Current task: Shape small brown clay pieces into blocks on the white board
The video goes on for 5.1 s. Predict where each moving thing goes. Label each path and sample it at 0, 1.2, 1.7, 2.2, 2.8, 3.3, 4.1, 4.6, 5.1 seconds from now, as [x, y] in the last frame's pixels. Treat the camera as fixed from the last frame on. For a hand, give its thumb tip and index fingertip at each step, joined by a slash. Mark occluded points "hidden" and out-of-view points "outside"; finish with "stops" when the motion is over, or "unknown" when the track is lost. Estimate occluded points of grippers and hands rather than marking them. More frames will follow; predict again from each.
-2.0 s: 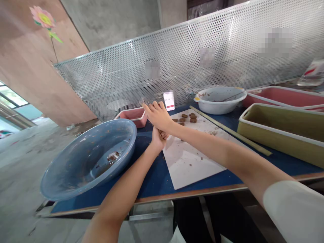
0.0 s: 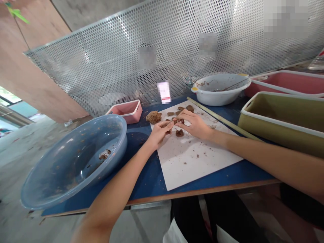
left hand: [176, 122]/[174, 125] [171, 118]/[172, 123] [173, 120]/[172, 123] [176, 124]/[175, 126] [177, 124]/[175, 126] [175, 121]/[174, 124] [166, 125]/[169, 122] [166, 125]/[170, 123] [168, 127]/[171, 126]
right hand: [175, 123]/[173, 122] [177, 120]/[181, 124] [176, 124]/[176, 125] [176, 125]/[169, 122] [175, 125]/[174, 124] [175, 125]/[175, 124] [176, 133]/[180, 137] stops

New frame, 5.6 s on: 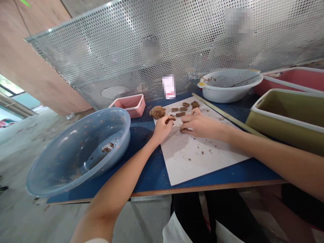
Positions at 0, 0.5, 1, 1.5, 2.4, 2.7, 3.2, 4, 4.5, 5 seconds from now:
left hand: [171, 122]/[176, 121] [170, 127]/[176, 129] [172, 133]/[180, 134] [174, 133]/[181, 134] [173, 132]/[181, 133] [173, 132]/[180, 134] [173, 132]/[181, 133] [173, 133]/[181, 133] [173, 133]/[181, 133] [173, 130]/[179, 132]
right hand: [182, 128]/[185, 133] [188, 124]/[187, 126] [188, 130]/[186, 129] [189, 131]/[186, 130] [189, 131]/[185, 131] [189, 130]/[187, 130] [189, 130]/[186, 132] [188, 130]/[186, 132] [188, 128]/[186, 130] [189, 126]/[188, 128]

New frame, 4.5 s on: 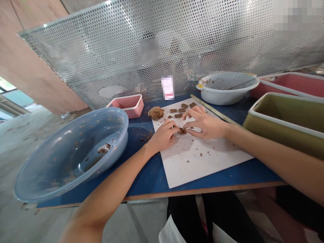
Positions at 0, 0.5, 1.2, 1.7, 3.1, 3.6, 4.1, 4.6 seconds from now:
brown clay block: [182, 131] [182, 131] [182, 131] [182, 131] [184, 130] [186, 118] [185, 122] [184, 127]
left hand: [172, 134]/[180, 135] [172, 132]/[178, 133] [173, 133]/[183, 134] [173, 131]/[182, 133] [167, 128]/[177, 124] [168, 127]/[176, 123] [181, 131]/[180, 116] [183, 133]/[183, 122]
right hand: [187, 130]/[185, 132] [187, 127]/[187, 130] [186, 133]/[185, 136] [185, 133]/[183, 134] [183, 134]/[186, 131] [186, 115]/[182, 121] [184, 117]/[183, 123] [183, 120]/[181, 129]

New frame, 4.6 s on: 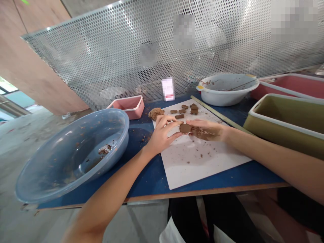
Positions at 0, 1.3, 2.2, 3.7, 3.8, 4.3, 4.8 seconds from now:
left hand: [183, 134]/[184, 123] [182, 131]/[179, 127] [182, 127]/[181, 133] [182, 126]/[184, 129] [181, 126]/[182, 128] stops
right hand: [183, 121]/[182, 130] [181, 132]/[182, 129] [182, 127]/[183, 133] [226, 112]/[217, 108] [208, 127]/[194, 116] [193, 136]/[180, 124] [193, 136]/[180, 124]

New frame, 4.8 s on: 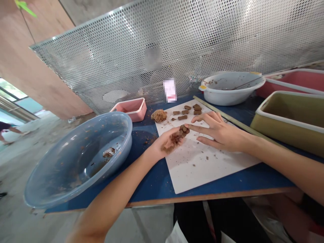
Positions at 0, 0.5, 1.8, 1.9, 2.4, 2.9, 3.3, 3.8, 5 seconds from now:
right hand: [198, 137]/[183, 125] [194, 136]/[186, 129] [199, 136]/[185, 124] [200, 137]/[185, 124] [198, 134]/[187, 122] [197, 133]/[189, 126] [195, 131]/[194, 126] [195, 128]/[195, 127] [196, 128]/[195, 129]

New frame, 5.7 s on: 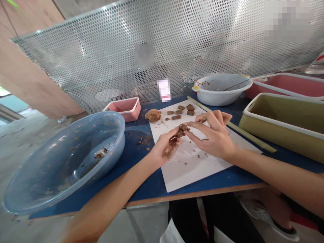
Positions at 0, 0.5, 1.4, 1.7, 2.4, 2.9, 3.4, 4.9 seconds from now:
brown clay block: [183, 129] [183, 128] [182, 134] stops
left hand: [180, 126]/[181, 129] [182, 127]/[181, 133] [183, 137]/[181, 132] [183, 139]/[182, 134] [184, 141]/[182, 136] [182, 140]/[180, 135] [182, 138]/[182, 134] [177, 132]/[179, 126]
right hand: [188, 129]/[186, 126] [186, 128]/[186, 125] [183, 139]/[183, 133] [183, 138]/[184, 135] [184, 139]/[185, 137] [186, 136]/[184, 133] [188, 135]/[185, 134] [192, 131]/[185, 124]

